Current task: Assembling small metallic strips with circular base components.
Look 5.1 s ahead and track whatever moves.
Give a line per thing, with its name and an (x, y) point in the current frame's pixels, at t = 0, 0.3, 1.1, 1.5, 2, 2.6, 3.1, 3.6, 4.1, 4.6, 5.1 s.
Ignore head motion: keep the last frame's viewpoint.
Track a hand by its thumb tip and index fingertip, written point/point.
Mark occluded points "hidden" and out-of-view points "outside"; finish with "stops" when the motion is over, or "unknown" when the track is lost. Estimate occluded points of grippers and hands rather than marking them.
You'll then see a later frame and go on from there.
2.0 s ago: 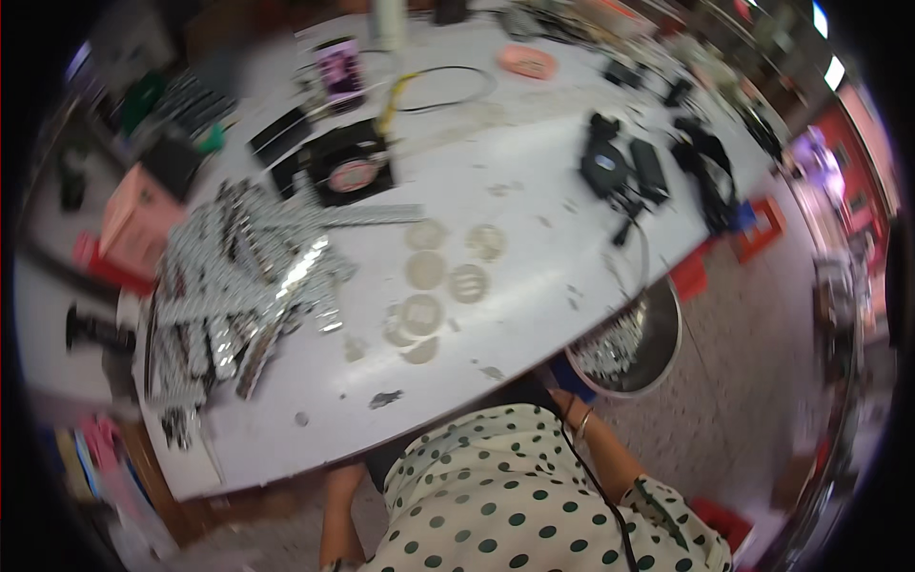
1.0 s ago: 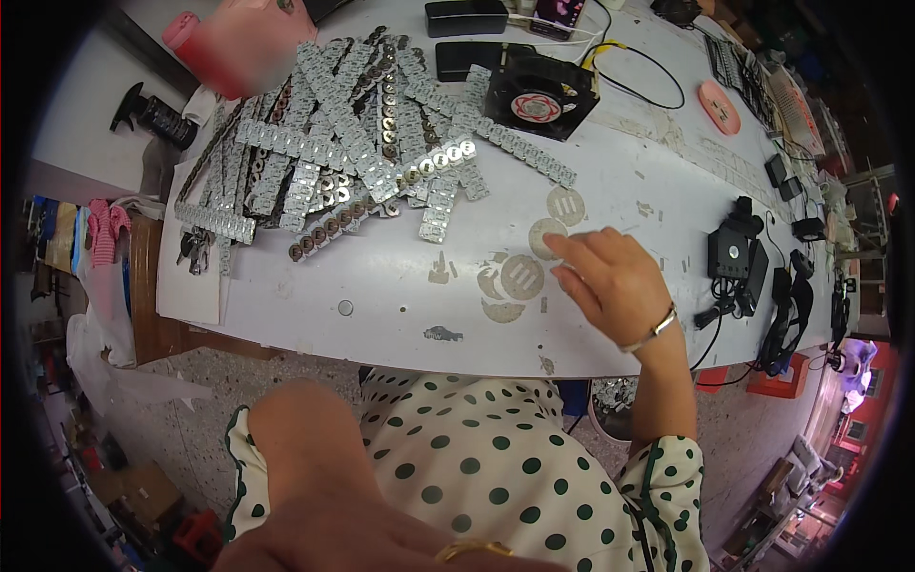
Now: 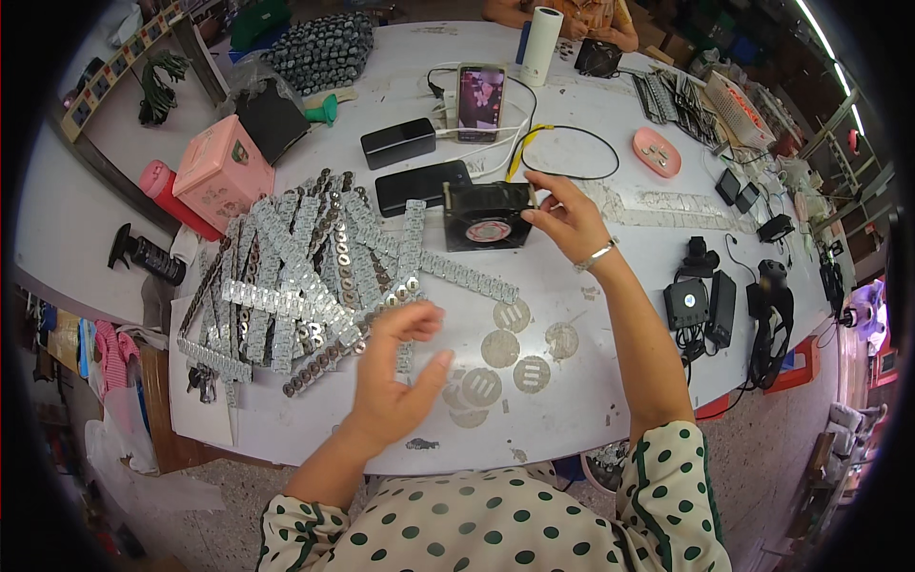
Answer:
black square cooling fan: (488, 216) (533, 222) stops
black power cord with yellow tape and plug: (540, 129) (540, 129) (539, 146) (589, 140) (570, 132) stops
left hand: (445, 357)/(428, 309) (520, 399)/(522, 360) (517, 417)/(529, 388) (517, 411)/(526, 387) (520, 413)/(529, 390) (531, 405)/(541, 382) (556, 418)/(555, 390) (588, 467)/(590, 457) (625, 492)/(644, 453) (636, 489)/(649, 461) (624, 490)/(648, 456)
right hand: (528, 217)/(528, 177) (579, 237)/(578, 194) (538, 205)/(529, 200) (598, 154)/(591, 141) (549, 94)/(537, 91) (403, 56)/(422, 58) outside (404, 15)/(396, 17) (451, 67)/(424, 80) (481, 58)/(473, 59) (483, 84)/(487, 80)

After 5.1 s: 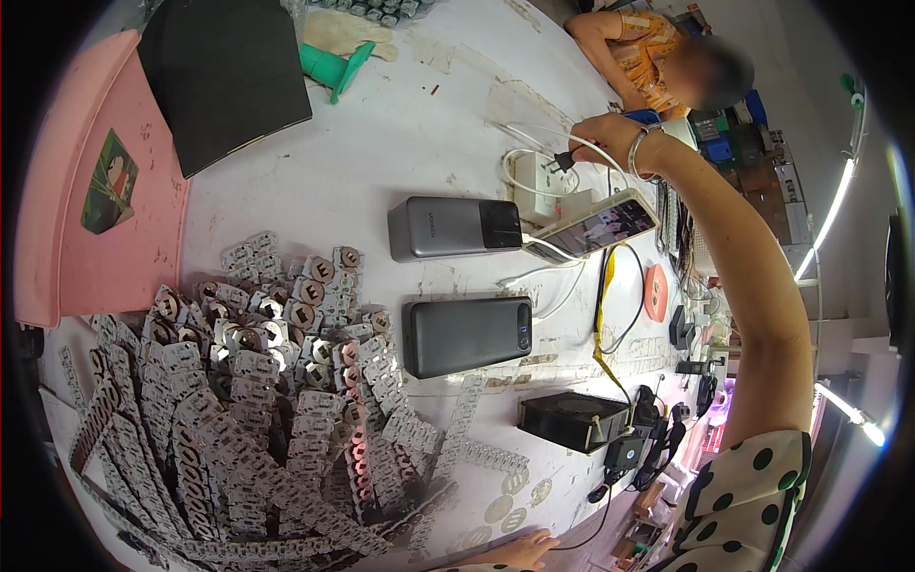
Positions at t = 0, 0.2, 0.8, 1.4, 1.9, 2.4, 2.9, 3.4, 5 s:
black square cooling fan: (573, 420) (573, 420) (573, 420) (573, 420) (573, 420) (573, 420) (584, 418) (570, 408) (538, 441)
left hand: (544, 568)/(559, 542) (544, 565)/(561, 537) (540, 568)/(556, 542) (537, 567)/(556, 543) (537, 559)/(550, 543) (522, 551)/(523, 541) outside outside (404, 537)/(414, 529)
right hand: (575, 157)/(580, 152) (581, 162)/(583, 151) (576, 177)/(578, 165) (563, 170)/(565, 162) (623, 88)/(614, 71) (714, 491)/(724, 458) (607, 394)/(598, 353) (561, 399)/(586, 357) (492, 475)/(495, 465)

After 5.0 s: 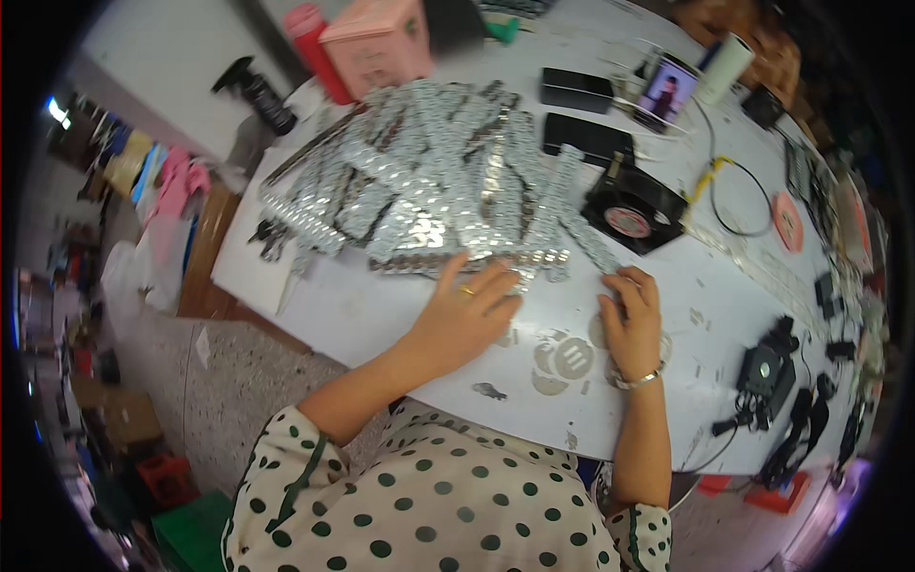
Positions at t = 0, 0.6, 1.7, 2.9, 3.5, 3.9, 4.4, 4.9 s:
metal strip with round bases: (469, 262) (469, 262) (469, 256) (462, 299) (528, 301) (545, 287) (511, 298) (500, 295)
silver stamped metal strip: (583, 236) (583, 236) (568, 236) (550, 223) (568, 209) stops
left hand: (500, 324)/(514, 306) (418, 332)/(414, 310) (529, 295)/(552, 285) (424, 339)/(430, 297) (504, 318)/(528, 286) (577, 299)/(574, 275) (557, 308)/(560, 295) (561, 315)/(559, 308)
right hand: (607, 303)/(610, 282) (642, 297)/(643, 278) (585, 301)/(598, 269) (555, 314)/(548, 297) (623, 289)/(618, 271) (625, 290)/(623, 274) (602, 302)/(599, 288) (580, 318)/(578, 299)

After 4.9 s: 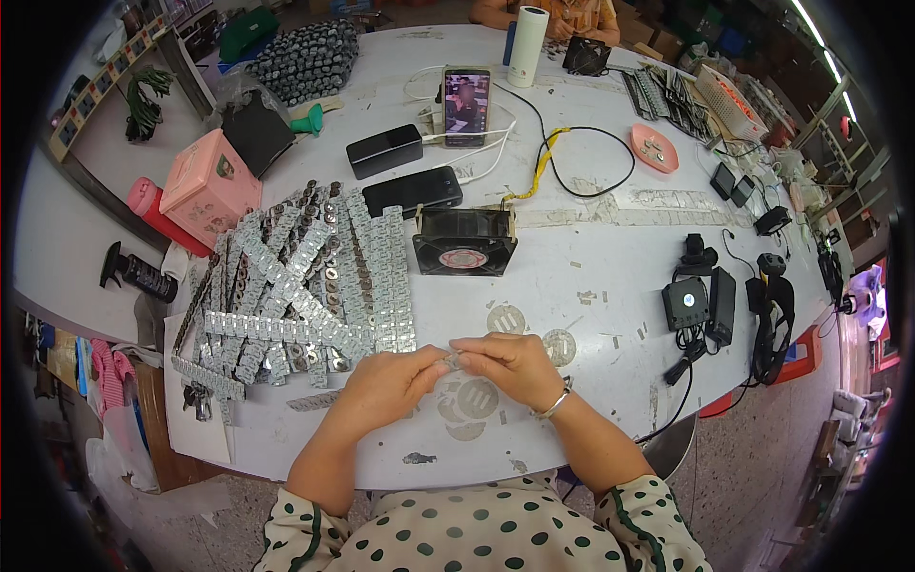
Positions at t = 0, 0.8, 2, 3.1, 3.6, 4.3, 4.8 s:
metal strip with round bases: (383, 380) (393, 382) (412, 391) (412, 382) (393, 380) (408, 386) (414, 380)
left hand: (445, 371)/(444, 364) (439, 380)/(442, 378) (463, 389)/(469, 388) (466, 366)/(473, 346) (453, 362)/(463, 331) (461, 375)/(458, 371) (473, 380)/(469, 379)
right hand: (465, 365)/(455, 349) (463, 375)/(475, 378) (487, 368)/(495, 387) (503, 342)/(507, 347) (502, 349)/(502, 339) (488, 364)/(484, 362) (491, 355)/(484, 368)

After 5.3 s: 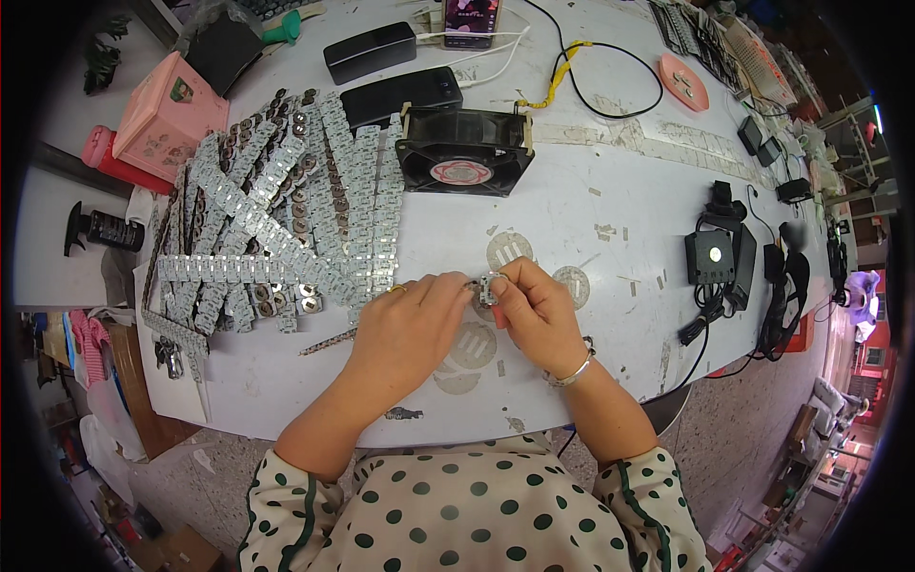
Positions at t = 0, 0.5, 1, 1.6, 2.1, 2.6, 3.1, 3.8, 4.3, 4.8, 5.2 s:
left hand: (462, 301)/(458, 286) (469, 322)/(469, 304) (459, 306)/(465, 281) (451, 323)/(441, 324) (466, 328)/(462, 330) (460, 307)/(459, 291) (459, 297)/(461, 278) (440, 294)/(431, 289) (452, 333)/(442, 332) (460, 308)/(458, 292) (458, 296)/(453, 282)
right hand: (494, 283)/(493, 296) (509, 272)/(507, 289) (497, 275)/(497, 288) (488, 317)/(486, 315) (492, 304)/(484, 318) (494, 286)/(496, 296) (495, 281)/(496, 295) (500, 282)/(504, 276) (480, 324)/(475, 327) (484, 287)/(488, 292) (488, 279)/(488, 293)

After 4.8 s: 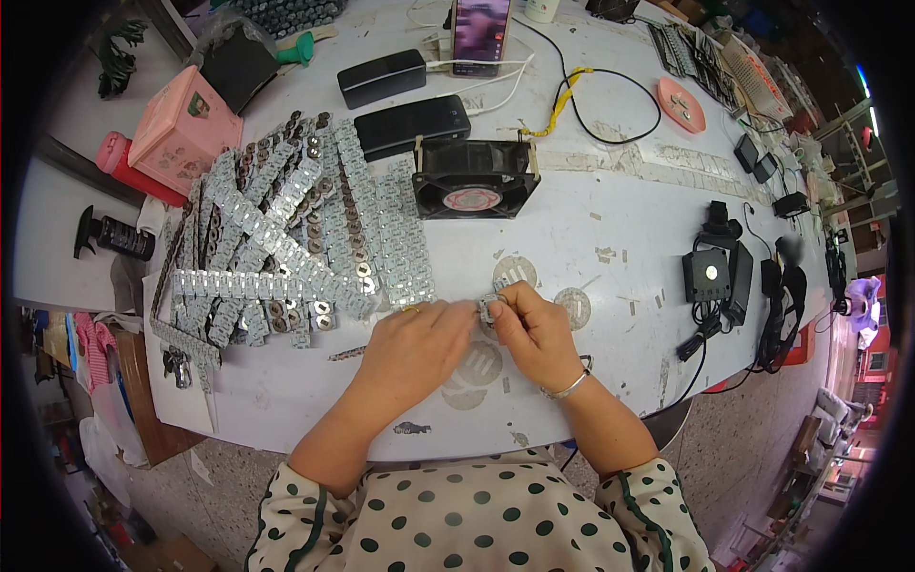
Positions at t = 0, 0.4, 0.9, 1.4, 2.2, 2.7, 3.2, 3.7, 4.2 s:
metal strip with round bases: (415, 332) (416, 332) (408, 326) (427, 359) (417, 326) (418, 325) (421, 324) (418, 330) (429, 335)
left hand: (467, 327)/(466, 312) (466, 316)/(461, 303) (451, 330)/(469, 304) (468, 362)/(458, 364) (462, 322)/(465, 307) (463, 321)/(467, 302) (464, 318)/(467, 296) (468, 324)/(472, 304) (463, 334)/(449, 329)
right hand: (491, 308)/(494, 313) (495, 300)/(494, 314) (507, 305)/(511, 300) (490, 347)/(484, 354) (496, 303)/(496, 316) (499, 303)/(499, 315) (499, 299)/(496, 314) (496, 304)/(499, 315) (497, 331)/(492, 322)

